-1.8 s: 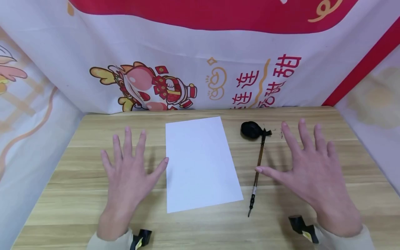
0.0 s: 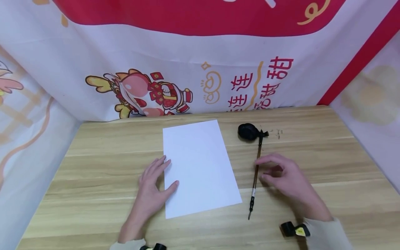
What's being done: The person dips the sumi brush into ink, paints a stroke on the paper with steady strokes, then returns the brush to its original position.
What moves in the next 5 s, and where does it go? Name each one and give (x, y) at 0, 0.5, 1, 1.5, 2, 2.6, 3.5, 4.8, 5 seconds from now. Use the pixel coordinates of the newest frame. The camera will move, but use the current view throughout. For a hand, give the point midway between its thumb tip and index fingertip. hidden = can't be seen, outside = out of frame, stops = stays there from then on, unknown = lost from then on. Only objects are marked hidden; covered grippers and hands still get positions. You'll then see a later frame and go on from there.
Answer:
brown and black sumi brush: (256, 174) (256, 174) (256, 174) (256, 174) (255, 172) (257, 171) (265, 165) (285, 136) (280, 128)
right hand: (254, 170) (253, 173) (252, 174) (251, 175) (250, 176) (251, 177) (263, 169) (278, 136) (272, 128)

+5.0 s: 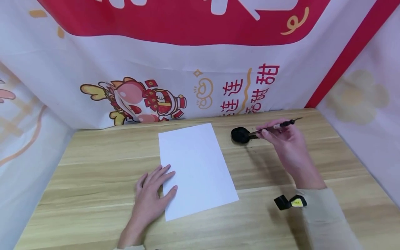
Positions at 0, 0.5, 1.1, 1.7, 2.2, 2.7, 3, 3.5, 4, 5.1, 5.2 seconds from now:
brown and black sumi brush: (269, 129) (262, 120) (258, 111) (258, 109) (254, 108) (251, 103) (250, 104) (253, 101) (253, 103) stops
right hand: (262, 130) (258, 120) (254, 106) (254, 98) (253, 94) (251, 92) (249, 91) (252, 89) (252, 92) (251, 95) (251, 95)

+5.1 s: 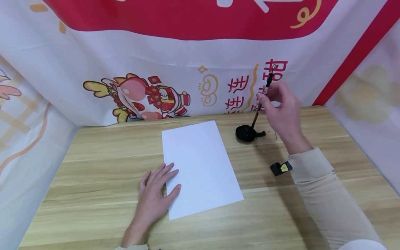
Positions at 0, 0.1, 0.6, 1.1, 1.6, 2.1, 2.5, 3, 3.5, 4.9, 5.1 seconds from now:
brown and black sumi brush: (261, 102) (261, 102) (266, 100) (272, 100) (269, 101) (270, 99) (273, 97) (268, 100) (270, 97) (273, 97) (269, 99)
right hand: (258, 92) (258, 92) (264, 87) (271, 85) (269, 88) (268, 85) (272, 83) (266, 87) (268, 85) (271, 85) (267, 87)

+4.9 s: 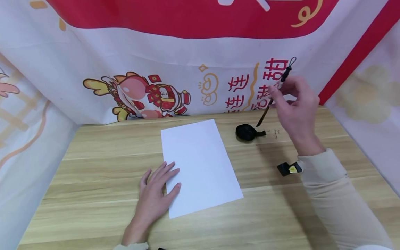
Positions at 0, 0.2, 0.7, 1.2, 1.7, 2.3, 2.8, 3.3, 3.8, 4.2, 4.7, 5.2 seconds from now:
brown and black sumi brush: (274, 97) (270, 98) (271, 101) (266, 101) (268, 101) (265, 103) (267, 101) (269, 99) (264, 102) (267, 97) (263, 101) (264, 99)
right hand: (271, 84) (268, 86) (269, 88) (262, 90) (264, 88) (261, 91) (263, 88) (266, 87) (260, 90) (264, 85) (259, 89) (260, 89)

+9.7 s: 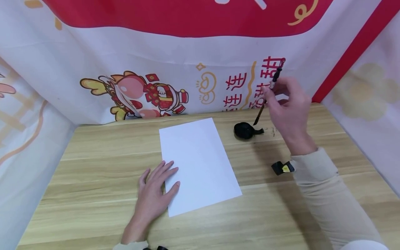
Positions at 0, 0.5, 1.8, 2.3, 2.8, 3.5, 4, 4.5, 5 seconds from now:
brown and black sumi brush: (267, 96) (265, 99) (263, 102) (260, 104) (261, 101) (241, 100) (205, 110) (206, 126) (206, 129)
right hand: (263, 84) (260, 87) (258, 90) (256, 91) (257, 89) (241, 85) (206, 95) (210, 113) (211, 119)

